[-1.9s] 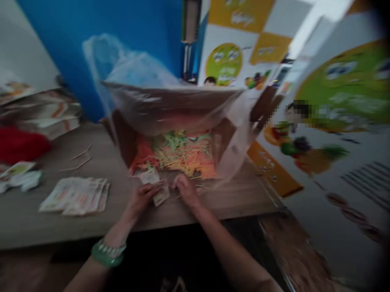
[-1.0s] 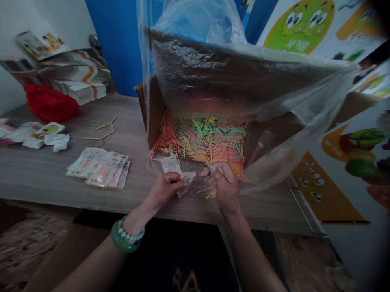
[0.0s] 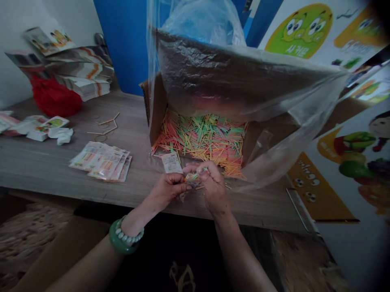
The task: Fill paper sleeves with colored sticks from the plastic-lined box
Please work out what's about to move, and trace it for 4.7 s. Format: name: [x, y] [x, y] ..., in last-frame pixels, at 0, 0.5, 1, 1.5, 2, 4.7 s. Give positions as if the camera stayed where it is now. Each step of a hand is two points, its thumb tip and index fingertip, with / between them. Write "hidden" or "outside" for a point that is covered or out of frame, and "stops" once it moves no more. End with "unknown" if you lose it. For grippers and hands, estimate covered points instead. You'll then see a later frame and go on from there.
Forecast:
printed paper sleeve: [188, 183] [189, 178] [204, 162] [193, 169] [128, 158] [124, 163]
left hand: [194, 186]/[183, 192] [192, 179]/[190, 189] [205, 156]/[206, 162] [195, 163]/[197, 168] [129, 157]/[132, 157] unknown
right hand: [200, 169]/[198, 174] [193, 170]/[188, 172] [215, 150]/[212, 140] [196, 168]/[197, 173] [190, 192]/[183, 192] [236, 165]/[232, 162]

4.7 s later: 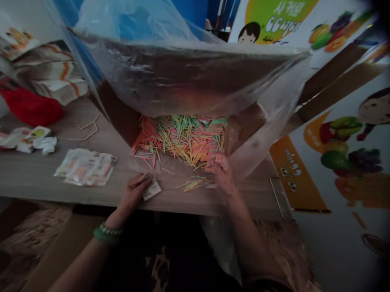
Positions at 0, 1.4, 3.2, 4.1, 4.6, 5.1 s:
printed paper sleeve: hidden [144, 179] [158, 181] [164, 172] [163, 162] [99, 164]
small bunch of colored sticks: [213, 163] [171, 169] [161, 162] [163, 159] hidden hidden
right hand: [211, 161]/[207, 158] [169, 166]/[169, 169] [161, 161]/[163, 164] [161, 155]/[161, 156] [170, 161]/[174, 167] [160, 197]/[152, 198]

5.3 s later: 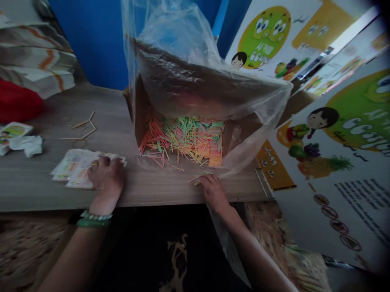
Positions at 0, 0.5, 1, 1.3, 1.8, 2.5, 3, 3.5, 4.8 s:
printed paper sleeve: [117, 162] [115, 177] stops
bunch of yellow and green sticks: [199, 178] [203, 179] [203, 180] [199, 183] [193, 184] [185, 186] hidden hidden hidden
left hand: [118, 163]/[117, 163] [180, 185]/[184, 183] [184, 182]/[188, 180] [186, 185]/[188, 187] [186, 192]/[190, 193] [149, 169]/[154, 167] [148, 171]/[155, 168] [149, 171]/[155, 172] [147, 173]/[153, 173]
right hand: [203, 184]/[195, 181] [207, 177]/[201, 174] [197, 182]/[190, 175] [195, 190]/[189, 187] [187, 204]/[187, 190] [186, 187]/[180, 187] [159, 160]/[163, 156] [168, 160]/[169, 159] [166, 158]/[161, 155]

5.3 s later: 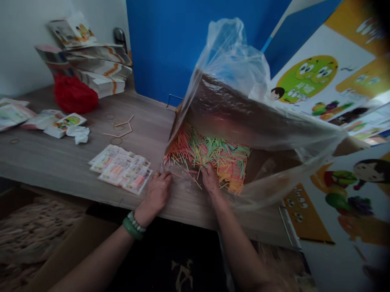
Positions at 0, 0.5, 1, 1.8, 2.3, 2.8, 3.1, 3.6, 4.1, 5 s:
pile of filled paper sleeves: [121, 169] [121, 169] [121, 169] [121, 169] [121, 169] [121, 169] [121, 169] [121, 169] [121, 169] [131, 171]
left hand: [167, 182]/[172, 182] [167, 182]/[172, 182] [167, 182]/[172, 180] [171, 181]/[176, 180] [206, 177]/[208, 172] [200, 179]/[204, 176] [199, 183]/[204, 177] [210, 179]/[215, 176] [210, 181]/[215, 178] [120, 170]/[107, 153]
right hand: [203, 167]/[200, 165] [198, 180]/[197, 179] unknown

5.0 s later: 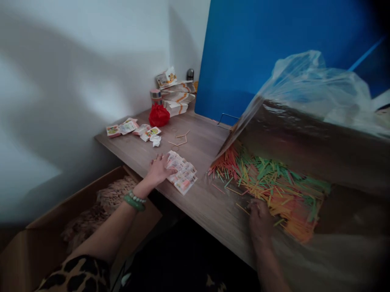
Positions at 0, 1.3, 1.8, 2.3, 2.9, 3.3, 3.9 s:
pile of filled paper sleeves: [180, 172] [176, 168] [173, 170] [175, 170] [175, 175] [173, 176] [180, 177]
left hand: [173, 169]/[168, 155] [174, 162]/[173, 159] [173, 175]/[174, 163] [178, 175]/[172, 167] [178, 179]/[174, 170] [176, 183]/[176, 169] [179, 184]/[181, 171]
right hand: [250, 203]/[247, 200] [180, 180]/[181, 180] [178, 181]/[176, 179] [178, 182]/[176, 183] [201, 184]/[200, 180] [177, 184]/[174, 174] [180, 190]/[180, 172]

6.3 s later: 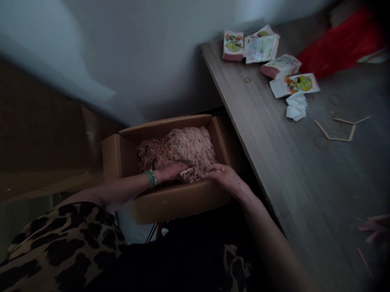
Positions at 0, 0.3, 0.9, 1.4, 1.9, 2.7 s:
pile of filled paper sleeves: [195, 173] [189, 171] [186, 172] hidden hidden hidden
stack of empty fruit-printed sleeves: [299, 84] [299, 84] [299, 84] [299, 84] [307, 78] [313, 117]
small bunch of colored sticks: hidden hidden [288, 206] [327, 213] [319, 209] [329, 213]
left hand: [182, 179]/[188, 171] [180, 177]/[186, 165] [182, 168]/[181, 166] [188, 139]/[188, 144] [306, 78]/[302, 77] [327, 118]/[317, 108]
right hand: [208, 174]/[205, 174] [222, 190]/[219, 188] [268, 199]/[257, 193] [313, 198]/[297, 197] [309, 199]/[295, 199] [327, 204]/[306, 196]

